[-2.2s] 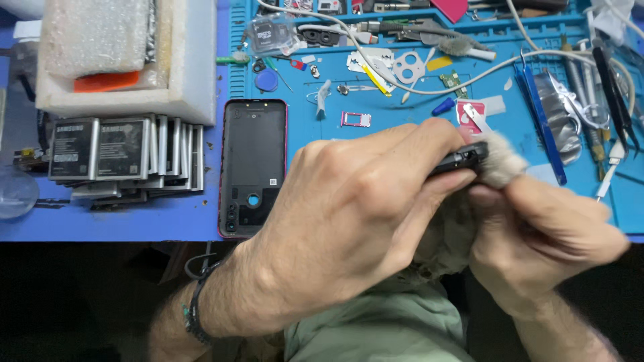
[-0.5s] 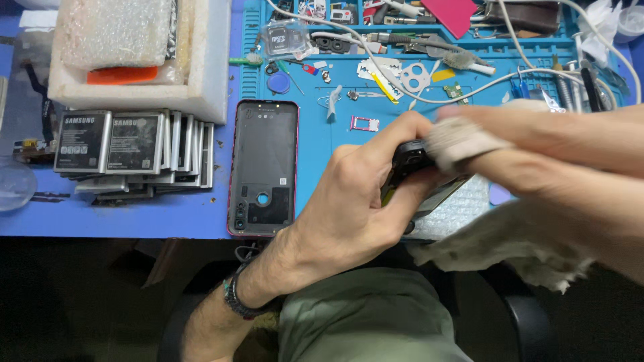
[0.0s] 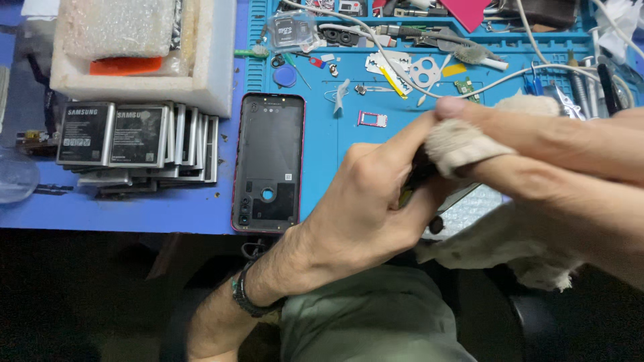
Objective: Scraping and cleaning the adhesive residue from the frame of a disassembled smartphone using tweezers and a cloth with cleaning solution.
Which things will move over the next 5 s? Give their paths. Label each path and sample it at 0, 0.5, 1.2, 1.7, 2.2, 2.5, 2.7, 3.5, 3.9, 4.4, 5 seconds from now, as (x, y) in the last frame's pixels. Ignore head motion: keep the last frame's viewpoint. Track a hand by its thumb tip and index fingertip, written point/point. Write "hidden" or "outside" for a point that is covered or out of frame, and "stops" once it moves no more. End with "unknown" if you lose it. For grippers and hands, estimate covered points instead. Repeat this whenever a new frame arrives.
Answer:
black disassembled smartphone: (423, 171) (425, 194) (438, 178) (524, 153) (491, 172) (481, 169) (474, 170) (470, 167) (466, 171) (472, 172) (469, 167)
beige cleaning cloth: hidden (491, 225) (508, 231) (570, 238) (536, 242) (520, 217) (518, 209) (511, 211) (510, 210) (521, 216) (530, 222)
left hand: (449, 182)/(465, 120) (452, 189)/(464, 158) (457, 188)/(464, 169) (438, 212)/(475, 150) (443, 182)/(465, 160) (415, 175)/(450, 158) (396, 184)/(447, 160) (398, 178)/(449, 160) (394, 186)/(450, 163) (400, 176)/(443, 160) (394, 176)/(442, 154)

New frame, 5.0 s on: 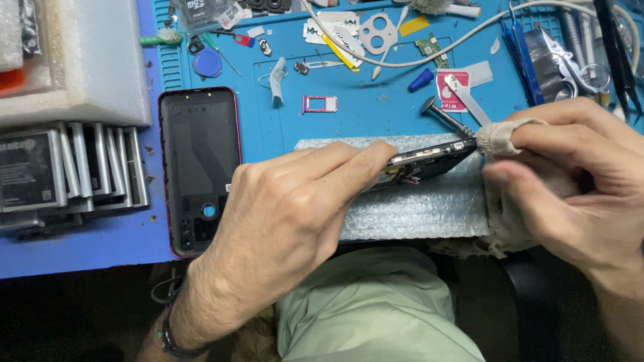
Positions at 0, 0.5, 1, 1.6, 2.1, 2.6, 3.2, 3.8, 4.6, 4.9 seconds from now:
black disassembled smartphone: (421, 164) (421, 163) (415, 167) (407, 170) (401, 174) (341, 173) (318, 179) (351, 181) (330, 184) (354, 181)
beige cleaning cloth: (508, 211) (514, 206) (490, 239) (474, 249) (498, 247) (437, 276) (398, 290) (440, 269) (370, 293) (430, 271)
left hand: (333, 185)/(386, 152) (325, 187)/(384, 152) (334, 192)/(386, 158) (333, 196)/(384, 160) (369, 187)/(373, 168) (335, 185)/(329, 166) (332, 191)/(327, 167) (329, 200)/(304, 174) (329, 203)/(303, 178) (322, 203)/(295, 181)
right hand: (487, 158)/(506, 139) (518, 153)/(523, 147) (459, 156)/(456, 144) (446, 160)/(438, 146) (488, 160)/(479, 149) (381, 156)/(376, 158) (341, 172)/(333, 175) (436, 154)/(432, 150) (350, 170)/(339, 183) (427, 153)/(423, 149)

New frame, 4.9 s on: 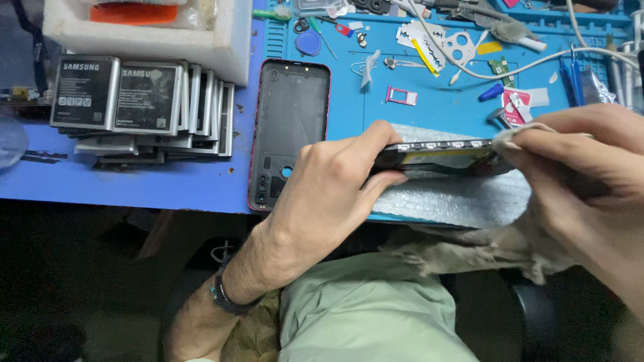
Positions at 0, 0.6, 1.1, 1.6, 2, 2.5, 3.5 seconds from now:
black disassembled smartphone: (443, 158) (538, 125) (531, 124) (518, 115) (478, 138) (499, 130) (465, 142)
beige cleaning cloth: (498, 246) (527, 231) (549, 211) (558, 204) (542, 234) (578, 220) (546, 233)
left hand: (402, 177)/(389, 150) (567, 131)/(576, 107) (573, 139)/(571, 108) (553, 131)/(551, 100) (532, 144)/(521, 125) (545, 138)/(526, 116) (533, 142)/(512, 112)
right hand: (511, 143)/(509, 138) (503, 173)/(507, 165) (567, 132)/(574, 162) (581, 106)/(582, 113) (597, 131)/(599, 118) (599, 123)/(584, 105) (570, 170)/(494, 99)

